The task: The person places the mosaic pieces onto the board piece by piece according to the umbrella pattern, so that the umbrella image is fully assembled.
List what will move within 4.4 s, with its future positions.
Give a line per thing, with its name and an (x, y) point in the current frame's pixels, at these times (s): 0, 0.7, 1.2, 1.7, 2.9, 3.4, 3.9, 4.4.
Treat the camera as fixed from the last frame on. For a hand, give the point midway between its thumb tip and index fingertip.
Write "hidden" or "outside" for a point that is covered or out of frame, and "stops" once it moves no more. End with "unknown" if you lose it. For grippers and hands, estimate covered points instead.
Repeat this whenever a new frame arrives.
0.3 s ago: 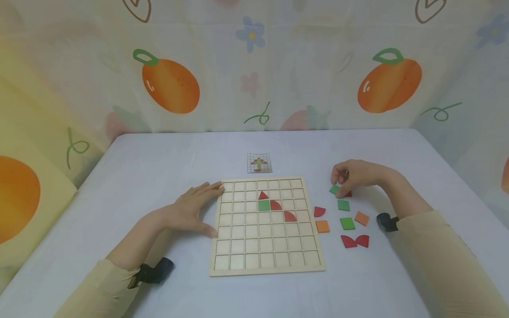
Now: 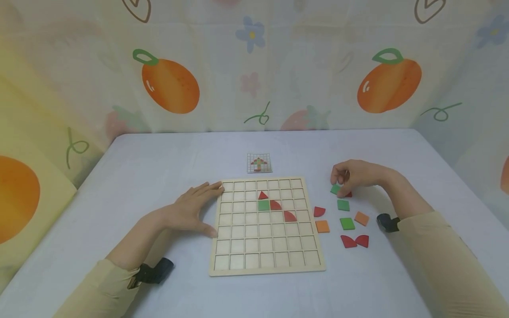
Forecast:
green square tile: (336, 189) (335, 185) (324, 182) (310, 186) (278, 203) (276, 214) stops
right hand: (330, 190) (328, 182) (317, 180) (303, 184) (270, 200) (270, 208) stops

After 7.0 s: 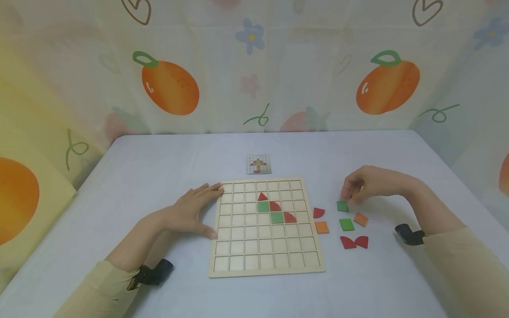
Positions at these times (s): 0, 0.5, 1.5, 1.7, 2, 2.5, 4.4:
orange square tile: (361, 219) (361, 219) (363, 218) (362, 217) (359, 214) (342, 203) (269, 210)
right hand: (340, 202) (350, 214) (354, 216) (353, 215) (350, 210) (333, 202) (263, 209)

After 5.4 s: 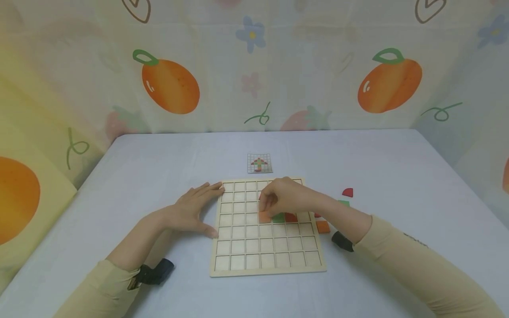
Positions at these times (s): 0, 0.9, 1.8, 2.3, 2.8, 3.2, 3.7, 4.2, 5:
green square tile: (344, 203) (344, 203) (344, 203) (344, 203) (344, 203) (344, 205) (344, 205) (343, 201) (318, 188)
right hand: (260, 214) (263, 205) (290, 188) (322, 193) (337, 200) (338, 203) (338, 205) (337, 201) (315, 187)

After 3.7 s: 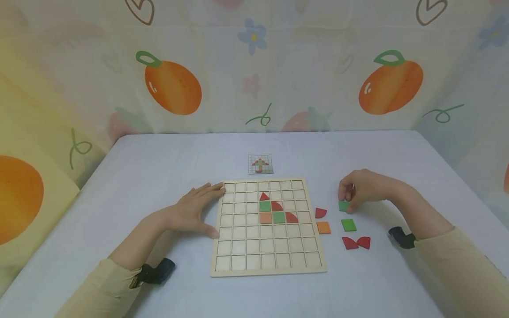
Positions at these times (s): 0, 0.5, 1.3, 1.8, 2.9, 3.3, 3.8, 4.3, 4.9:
green square tile: (344, 206) (344, 202) (319, 189) (297, 196) (254, 203) (252, 207) (254, 215) (253, 218) (253, 219)
right hand: (338, 206) (338, 202) (315, 188) (294, 195) (251, 200) (247, 204) (251, 210) stops

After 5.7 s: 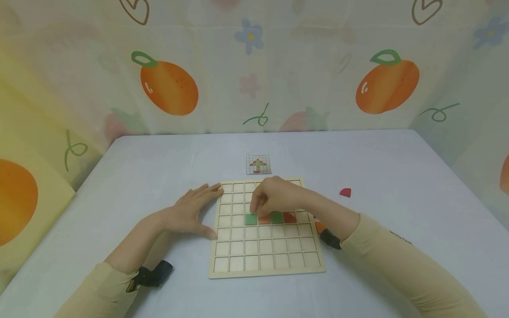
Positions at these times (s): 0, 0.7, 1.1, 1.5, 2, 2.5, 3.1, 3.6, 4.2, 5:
red quarter-circle tile: (346, 193) (346, 193) (346, 193) (346, 193) (346, 192) (344, 188) (327, 183) (296, 184) (267, 188) (249, 202)
right hand: (251, 214) (298, 191) (334, 187) (341, 192) (341, 193) (339, 189) (320, 182) (292, 181) (264, 184) (245, 197)

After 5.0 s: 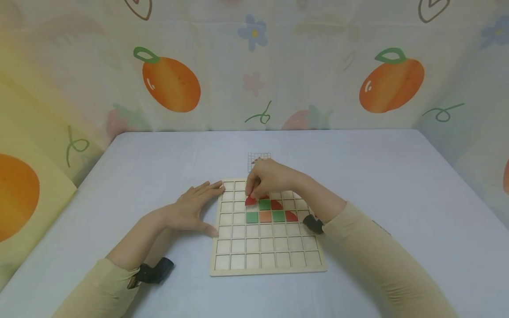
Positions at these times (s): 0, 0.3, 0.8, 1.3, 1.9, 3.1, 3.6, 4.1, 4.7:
right hand: (246, 196) (248, 199) (248, 202) (248, 201) (258, 190) (314, 200) (313, 209) stops

